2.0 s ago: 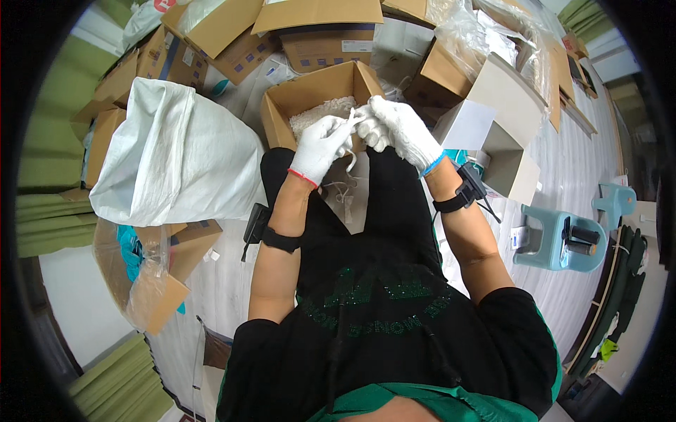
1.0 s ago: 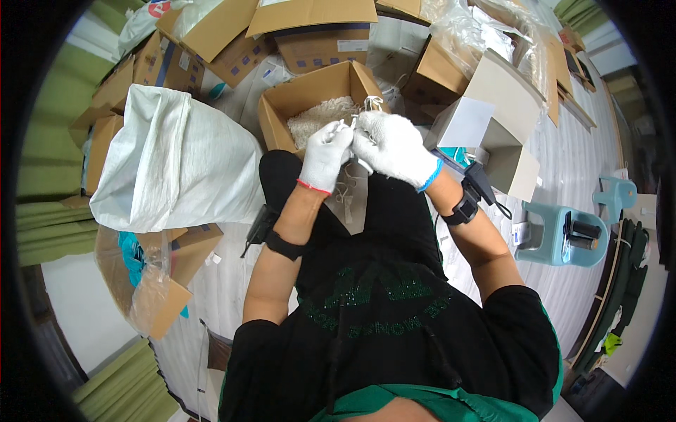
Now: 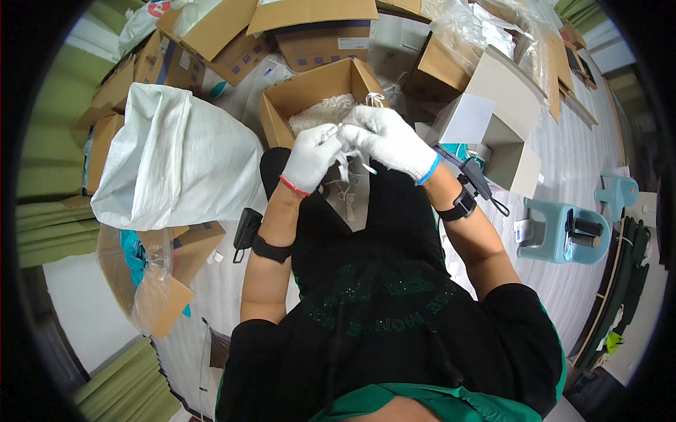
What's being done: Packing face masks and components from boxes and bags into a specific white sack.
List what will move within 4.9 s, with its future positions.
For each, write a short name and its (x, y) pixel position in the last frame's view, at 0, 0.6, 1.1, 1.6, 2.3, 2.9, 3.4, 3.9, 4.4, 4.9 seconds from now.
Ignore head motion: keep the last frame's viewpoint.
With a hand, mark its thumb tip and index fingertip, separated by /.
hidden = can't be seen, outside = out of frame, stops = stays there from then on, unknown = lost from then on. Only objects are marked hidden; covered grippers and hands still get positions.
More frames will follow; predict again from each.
bunch of white elastic straps: (344, 153) (346, 172) (353, 167) (350, 169) (362, 178) (351, 150) (320, 151) (349, 146) (360, 163) (363, 199)
left hand: (341, 137)/(344, 148) (317, 133)/(313, 147) (354, 162)/(355, 165) (355, 169)/(357, 169) (351, 153)/(338, 158) (354, 126)/(352, 132) (317, 131)/(314, 133) (347, 143)/(345, 134) (365, 171)/(362, 178) (359, 169)/(347, 186)
right hand: (346, 132)/(347, 137) (386, 119)/(392, 144) (357, 141)/(349, 130) (360, 156)/(365, 148) (411, 140)/(412, 162) (375, 155)/(373, 169) (392, 194)/(392, 195) (344, 149)/(346, 139) (372, 168)/(376, 165) (369, 175)/(371, 185)

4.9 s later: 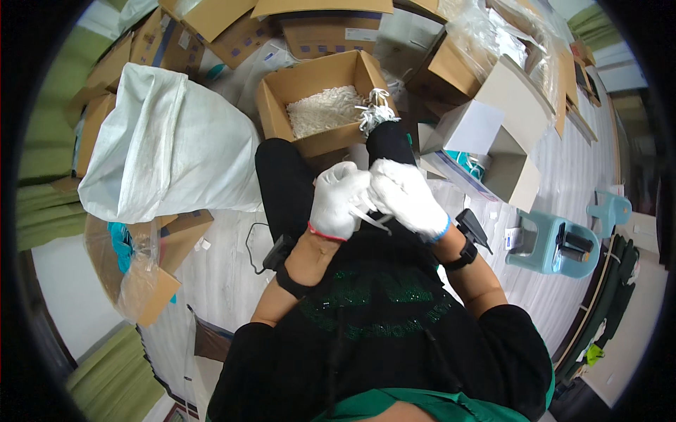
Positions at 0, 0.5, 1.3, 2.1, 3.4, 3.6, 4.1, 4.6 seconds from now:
bunch of white elastic straps: (365, 206) (296, 172) (354, 119) hidden hidden hidden hidden hidden
teal face masks with white straps: hidden hidden hidden (456, 165) (490, 149) (526, 163) (436, 148) (416, 141)
left hand: (364, 174)/(350, 191) (247, 142)/(246, 150) (353, 117)/(358, 116) (347, 123)/(348, 118) (410, 139)/(413, 134) (458, 155)/(460, 138) (439, 139)/(437, 126) (419, 131)/(415, 123)
right hand: (374, 182)/(375, 191) (336, 159)/(341, 176) (396, 140)/(388, 142) (473, 161)/(480, 163) (509, 148)/(503, 150) (545, 164)/(542, 164) (491, 158)/(494, 152) (470, 168)/(469, 165)

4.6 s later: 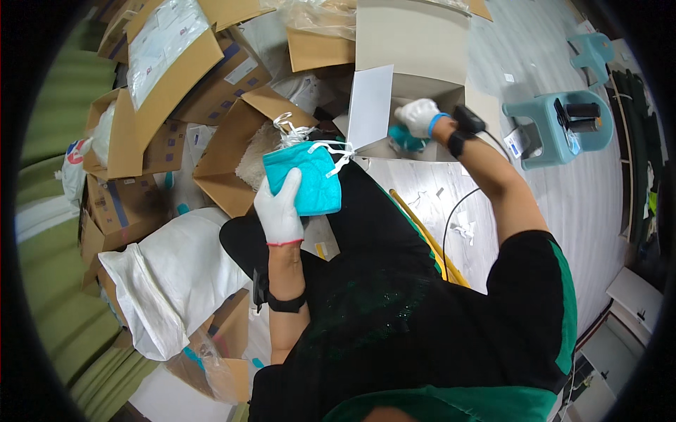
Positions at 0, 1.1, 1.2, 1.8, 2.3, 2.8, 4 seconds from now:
teal face masks with white straps: (303, 178) (306, 192) (306, 187) (285, 191) (287, 153) (261, 156) (235, 207)
teal folded face mask: (407, 137) (317, 195) (316, 191) (338, 171) (294, 144) hidden hidden
left hand: (294, 171)/(291, 161) (286, 189)/(303, 162) (273, 183)/(294, 158) (258, 181)/(275, 158) (289, 166)/(291, 149) (255, 163)/(265, 148) (215, 222)/(231, 240)
right hand: (410, 124)/(408, 120) (304, 156)/(307, 148) (305, 146)/(309, 143) (330, 123)/(298, 131) (290, 139)/(299, 106) (294, 169)/(304, 180) (238, 172)/(231, 171)

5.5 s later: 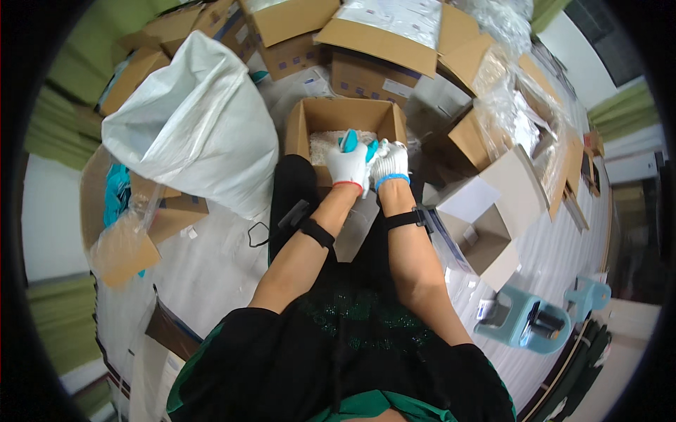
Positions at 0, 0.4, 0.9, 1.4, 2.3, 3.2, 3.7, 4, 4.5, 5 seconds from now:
teal face masks with white straps: (356, 146) (357, 201) (170, 106) hidden hidden hidden hidden hidden hidden hidden
handful of white mask ear loops: (382, 151) (408, 120) (416, 130) (421, 143) (397, 263) (440, 213) (436, 208) (395, 277) (440, 228) (389, 155)
left hand: (361, 143)/(359, 146) (343, 172)/(337, 173) (139, 93)/(118, 94) (402, 148)/(411, 119) (370, 265)/(346, 264) (400, 177)/(412, 186) (426, 221)/(416, 239) (377, 284)/(374, 285) (294, 171)/(290, 180) (342, 138)/(336, 132)
right hand: (371, 142)/(367, 146) (407, 114)/(402, 122) (445, 92)/(433, 97) (448, 88)/(432, 96) (393, 278)/(411, 272) (469, 148)/(476, 173) (439, 170)/(436, 182) (387, 286)/(409, 284) (442, 250)/(435, 243) (386, 161)/(386, 147)

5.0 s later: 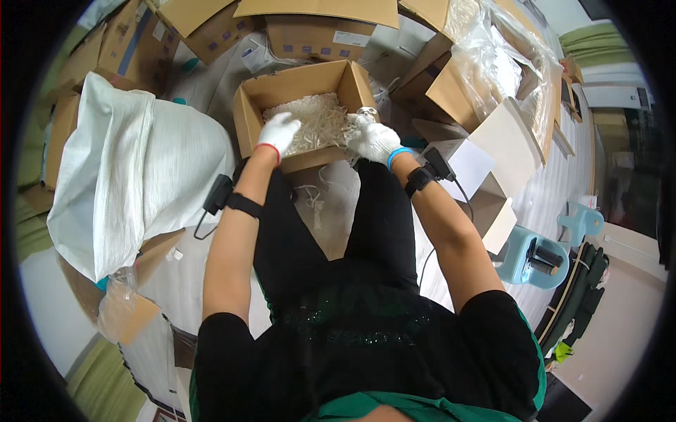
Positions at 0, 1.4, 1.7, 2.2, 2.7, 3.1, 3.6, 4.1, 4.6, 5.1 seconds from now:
white printed mask carton: (475, 185) (474, 183) (487, 191) (478, 194) (460, 219) (471, 261) (448, 260) stops
left hand: (297, 121)/(288, 114) (460, 239)/(454, 231) (488, 226)/(489, 210) (476, 238)/(471, 230) (480, 226)/(481, 214) (421, 199)/(420, 197) (404, 198)/(404, 196) (406, 191)/(406, 189) (397, 189)/(396, 186) (409, 188)/(404, 184)
right hand: (355, 138)/(352, 119) (456, 240)/(448, 222) (486, 245)/(484, 222) (468, 236)/(461, 222) (477, 258)/(476, 248) (463, 281)/(462, 276) (440, 230)/(437, 226) (463, 277)/(457, 284) (438, 159)/(449, 164) (443, 154)/(442, 152)

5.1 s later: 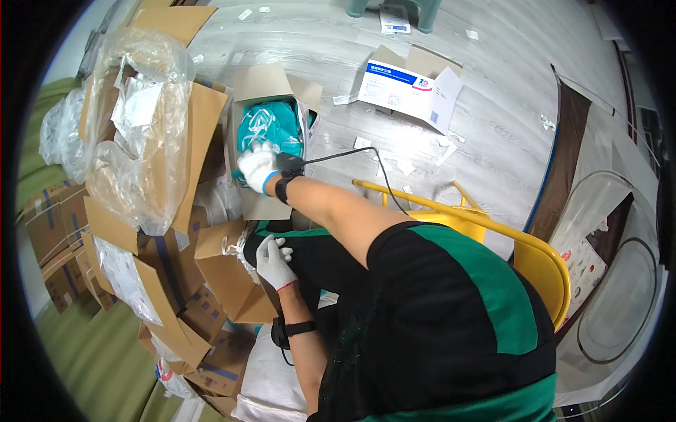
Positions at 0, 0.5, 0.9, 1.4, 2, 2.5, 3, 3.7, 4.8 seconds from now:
stack of teal face masks: (254, 158) (243, 186) (225, 261) (241, 312) (262, 325) (239, 349) (211, 329) (212, 328) (204, 360)
left hand: (271, 240)/(272, 235) (275, 213)/(244, 200) (229, 269)/(211, 267) (229, 316)/(223, 316) (256, 324)/(250, 323) (235, 353)/(231, 354) (218, 364)/(203, 350) (229, 335)/(223, 330) (218, 367)/(214, 362)
right hand: (245, 160)/(245, 156) (258, 172)/(247, 165) (253, 266)/(250, 259) (219, 303)/(221, 293) (239, 319)/(244, 316) (257, 249)/(254, 232) (216, 324)/(216, 319) (219, 319)/(199, 300) (249, 344)/(233, 338)

